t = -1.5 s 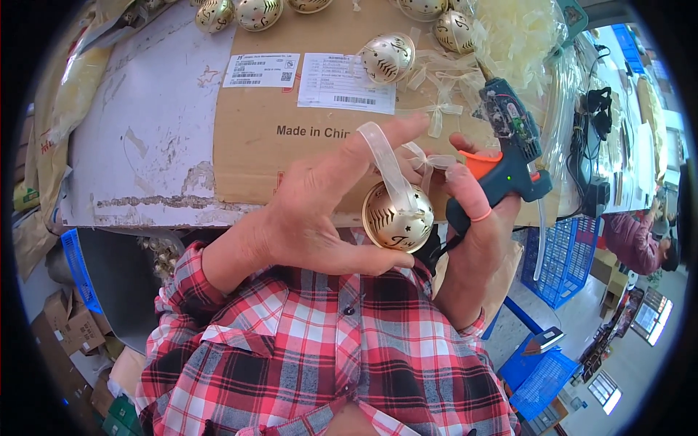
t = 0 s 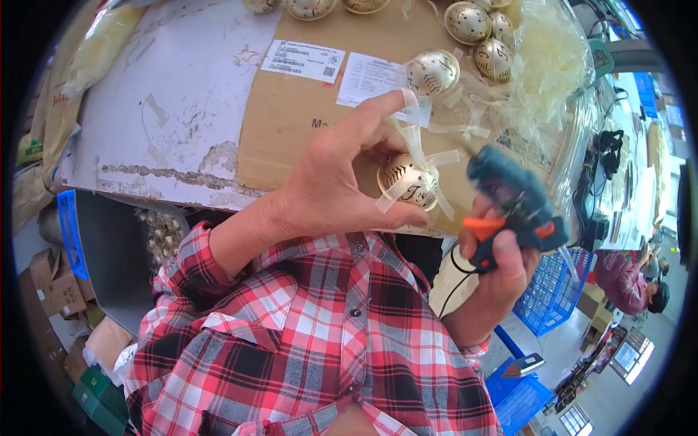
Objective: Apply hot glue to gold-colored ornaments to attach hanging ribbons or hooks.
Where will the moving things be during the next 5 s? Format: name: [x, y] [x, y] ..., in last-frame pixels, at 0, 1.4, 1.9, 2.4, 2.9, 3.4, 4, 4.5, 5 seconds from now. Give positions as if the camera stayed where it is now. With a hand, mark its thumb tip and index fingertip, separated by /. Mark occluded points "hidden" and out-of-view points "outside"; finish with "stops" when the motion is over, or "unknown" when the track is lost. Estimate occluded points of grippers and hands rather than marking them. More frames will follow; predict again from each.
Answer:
teal hot glue gun: [513, 202] [473, 168] [537, 238] [573, 268] [574, 262] [574, 262] [575, 257] [574, 235] [576, 298]
black power cord: [578, 207] [578, 207] [578, 207] [578, 207] [578, 207] [578, 207] [584, 191] [565, 172] [553, 204]
left hand: [418, 222]/[415, 97] [134, 198]/[128, 196] [539, 74]/[563, 81] [597, 133]/[600, 131] [617, 126]/[618, 123] [614, 143]/[615, 141] [591, 154]/[592, 150] [567, 134]/[571, 135] [565, 158]/[571, 165]
right hand: [506, 235]/[496, 203] [446, 206]/[460, 180] [521, 225]/[531, 226] [559, 245]/[570, 256] [557, 242]/[568, 250] [558, 240]/[569, 248] [559, 238]/[569, 248] [553, 223]/[567, 229] [563, 275]/[567, 276]

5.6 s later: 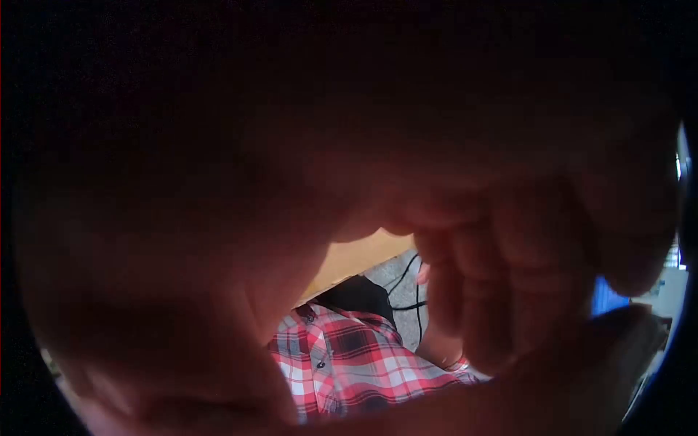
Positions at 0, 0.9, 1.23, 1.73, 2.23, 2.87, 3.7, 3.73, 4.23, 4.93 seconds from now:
teal hot glue gun: [466, 221] [317, 194] [323, 195] [336, 200] [350, 206] [302, 241] [282, 226] [284, 226] [270, 229] [249, 227]
gold bell ornament: [209, 210] [209, 210] [209, 210] [209, 210] [221, 246] [239, 289] [243, 286] [244, 292] [228, 290] [225, 293]
left hand: [390, 184]/[461, 108] [152, 288]/[147, 183] [157, 282]/[152, 172] [123, 266]/[118, 167] [157, 268]/[145, 199] [258, 301]/[230, 266] [257, 304]/[242, 284] [256, 305]/[237, 280] [249, 302]/[202, 259] [240, 304]/[174, 250]
right hand: [472, 242]/[471, 228] [318, 264]/[319, 259] [327, 261]/[327, 258] [322, 260]/[324, 255] [312, 241]/[321, 229] [280, 287]/[288, 267] [262, 280]/[275, 253] [264, 279]/[275, 252] [253, 276]/[266, 251] [237, 277]/[246, 249]

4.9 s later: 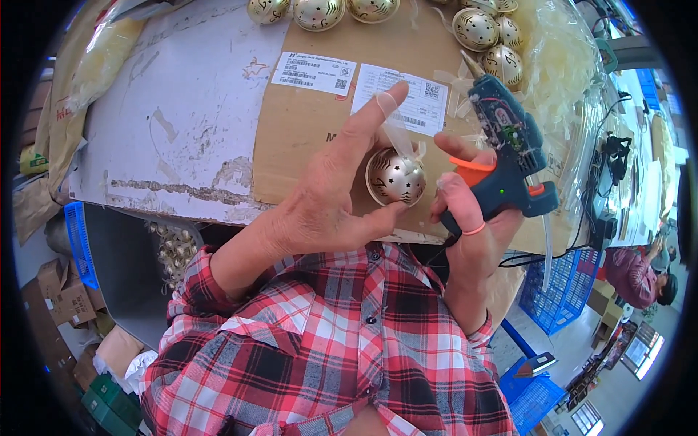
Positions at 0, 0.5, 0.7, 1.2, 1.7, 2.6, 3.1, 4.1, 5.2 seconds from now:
teal hot glue gun: [510, 145] [501, 144] [492, 136] [479, 209] [472, 208] [489, 203] [536, 155] [491, 193] [511, 184]
gold bell ornament: [396, 178] [397, 173] [399, 172] [378, 169] [377, 170] [375, 169] [386, 181] [419, 243] [386, 229]
sheer ribbon bow: [476, 138] [476, 138] [476, 138] [476, 138] [476, 138] [476, 138] [477, 148] [451, 199] [419, 192]
left hand: [391, 200]/[386, 86] [397, 202]/[397, 96] [406, 204]/[397, 94] [397, 203]/[376, 77] [391, 196]/[380, 69] [388, 202]/[362, 79] [388, 214]/[385, 114] [416, 281]/[437, 164] [390, 258]/[392, 175]
right hand: [446, 175]/[469, 155] [430, 172]/[454, 160] [427, 170]/[455, 152] [463, 248]/[456, 217] [455, 243]/[450, 214] [474, 231]/[474, 216] [479, 165]/[505, 152] [461, 193]/[486, 178] [449, 203]/[483, 177]

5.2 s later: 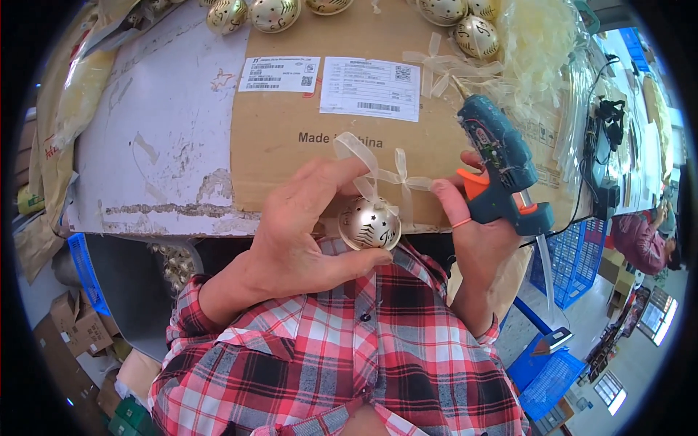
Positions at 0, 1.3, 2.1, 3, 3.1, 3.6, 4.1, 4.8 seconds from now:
teal hot glue gun: [502, 161] [562, 177] [494, 179] [504, 132] [495, 123] [468, 151] [515, 205] [529, 170]
gold bell ornament: [370, 225] [389, 231] [386, 217] [387, 215] [388, 216] [397, 217] [385, 177] [176, 159]
sheer ribbon bow: [402, 181] [461, 188] [395, 213] [395, 216] [391, 207] [369, 184] [342, 156] [244, 194]
left hand: [379, 253]/[368, 167] [403, 268]/[388, 148] [397, 240]/[397, 147] [400, 249]/[393, 115] [403, 252]/[398, 114] [399, 255]/[418, 126] [405, 216]/[357, 60] [221, 190]/[147, 109]
right hand: [438, 188]/[470, 157] [485, 197]/[516, 174] [419, 210]/[453, 166] [443, 189]/[467, 136] [431, 187]/[456, 125] [404, 200]/[441, 118] [500, 259]/[488, 196] [508, 189]/[503, 153]

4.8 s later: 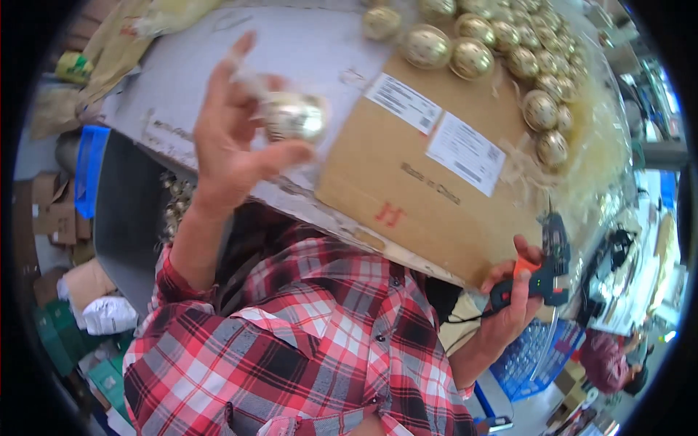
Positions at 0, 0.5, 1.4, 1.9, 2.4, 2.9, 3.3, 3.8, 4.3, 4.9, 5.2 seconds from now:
teal hot glue gun: [551, 262] [458, 248] [545, 228] [545, 227] [548, 235] [546, 222] [534, 205] [547, 211] [563, 229] stops
gold bell ornament: [292, 118] [359, 206] hidden hidden hidden hidden hidden hidden hidden hidden hidden
gold bell ornament: [426, 47] [426, 47] [426, 47] [426, 47] [444, 89] [443, 216] [441, 203] [437, 201] [442, 182] [436, 186] [438, 198]
sheer ribbon bow: [412, 193] [362, 184] hidden hidden hidden hidden hidden hidden hidden hidden hidden
left hand: [325, 171]/[282, 54] [373, 246]/[350, 97] [139, 190]/[129, 195] [255, 148]/[251, 141] [440, 113]/[449, 79] [424, 235]/[461, 195] [424, 219]/[458, 178] [425, 213]/[461, 188] [423, 201]/[458, 203] [427, 215]/[461, 199] [425, 218]/[475, 185]
right hand: [533, 270]/[535, 242] [467, 290]/[445, 242] [516, 262]/[521, 227] [510, 249]/[522, 225] [512, 248]/[525, 228] [485, 235]/[518, 210] [473, 219]/[506, 204] [480, 226]/[517, 205] [477, 253]/[527, 219] [476, 245]/[528, 222] [471, 248]/[523, 221]

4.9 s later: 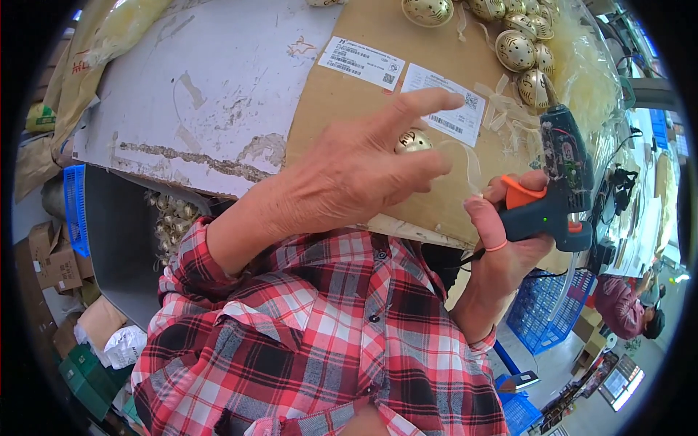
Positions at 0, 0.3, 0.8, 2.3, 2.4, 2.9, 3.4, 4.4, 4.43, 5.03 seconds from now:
teal hot glue gun: [564, 177] [559, 178] [511, 139] [494, 195] [491, 196] [493, 196] [582, 179] [499, 67] [500, 67] [595, 152]
gold bell ornament: [412, 146] [416, 159] [421, 161] [406, 162] [407, 163] [407, 163] [481, 140] [372, 173] [373, 172] [399, 154]
sheer ribbon bow: hidden hidden hidden hidden hidden hidden hidden [479, 95] [480, 95] [498, 146]
left hand: [409, 180]/[442, 156] [407, 183]/[456, 139] [417, 191]/[435, 90] [417, 195]/[406, 67] [418, 197]/[407, 70] [417, 202]/[407, 70] [474, 166]/[515, 73] [380, 215]/[367, 92] [381, 214]/[367, 92] [418, 192]/[378, 71]
right hand: [468, 205]/[523, 172] [463, 209]/[516, 172] [436, 187]/[479, 146] [478, 231]/[474, 209] [475, 232]/[474, 209] [482, 229]/[479, 212] [542, 193]/[542, 184] [486, 92]/[494, 83] [484, 92]/[492, 83] [504, 159]/[526, 150]

